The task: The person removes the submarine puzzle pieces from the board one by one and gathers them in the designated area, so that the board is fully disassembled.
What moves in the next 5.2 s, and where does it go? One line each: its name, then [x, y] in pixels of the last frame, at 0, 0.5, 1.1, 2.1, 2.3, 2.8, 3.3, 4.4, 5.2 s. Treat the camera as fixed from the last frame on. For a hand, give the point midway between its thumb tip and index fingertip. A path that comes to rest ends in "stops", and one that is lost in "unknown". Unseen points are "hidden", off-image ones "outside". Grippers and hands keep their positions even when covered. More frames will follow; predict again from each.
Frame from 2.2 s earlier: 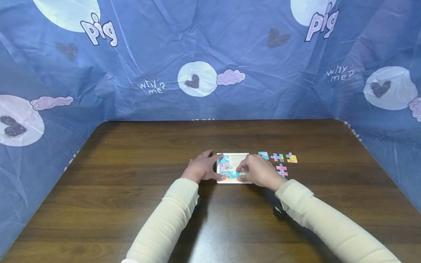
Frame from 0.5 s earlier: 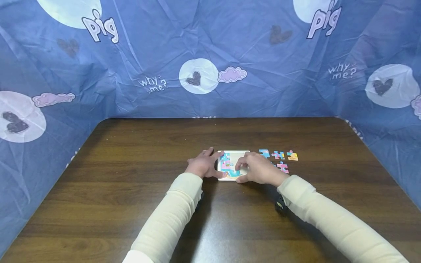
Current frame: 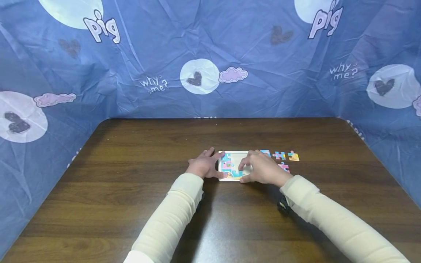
blue puzzle piece with yellow edge: [237, 175] [240, 177] [262, 164] [300, 169] stops
right hand: [237, 175] [238, 176] [259, 163] [295, 168] [295, 168] [276, 162] [240, 159] [226, 160] [228, 159]

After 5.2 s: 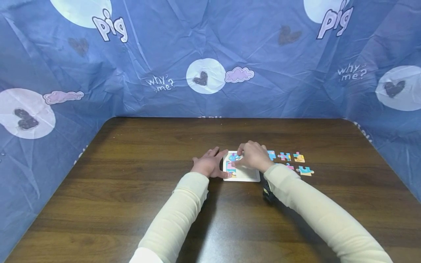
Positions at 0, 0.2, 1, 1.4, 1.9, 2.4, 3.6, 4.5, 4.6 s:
blue corner puzzle piece with pink spot: [234, 157] [234, 158] [254, 156] [274, 168] [277, 180] stops
pink submarine puzzle piece: [232, 166] [232, 166] [232, 166] [232, 166] [232, 166] [232, 166] [232, 165] [236, 157] [239, 159]
right hand: [233, 159] [232, 160] [252, 156] [270, 167] [273, 179] [265, 169] [230, 164] [235, 160] [238, 161]

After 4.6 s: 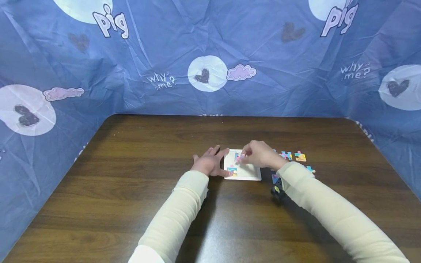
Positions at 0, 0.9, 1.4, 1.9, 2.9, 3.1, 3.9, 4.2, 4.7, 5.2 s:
pink submarine puzzle piece: [240, 158] [244, 165] [252, 161] [283, 169] [293, 183] stops
right hand: [239, 160] [243, 165] [251, 161] [277, 168] [289, 179] [283, 171] [235, 167] [231, 170] stops

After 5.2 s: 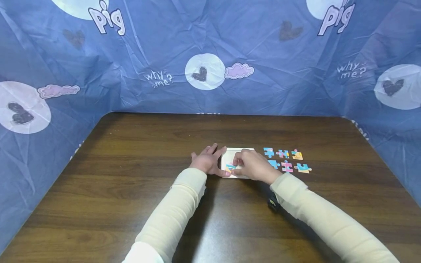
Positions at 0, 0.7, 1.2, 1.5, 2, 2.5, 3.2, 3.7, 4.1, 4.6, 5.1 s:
blue and orange corner puzzle piece: [230, 168] [231, 169] [230, 169] [235, 167] [239, 166] [240, 166] [268, 163] [298, 172] [306, 182] stops
right hand: [230, 168] [232, 165] [232, 166] [235, 165] [237, 165] [239, 166] [264, 162] [293, 171] [301, 180] stops

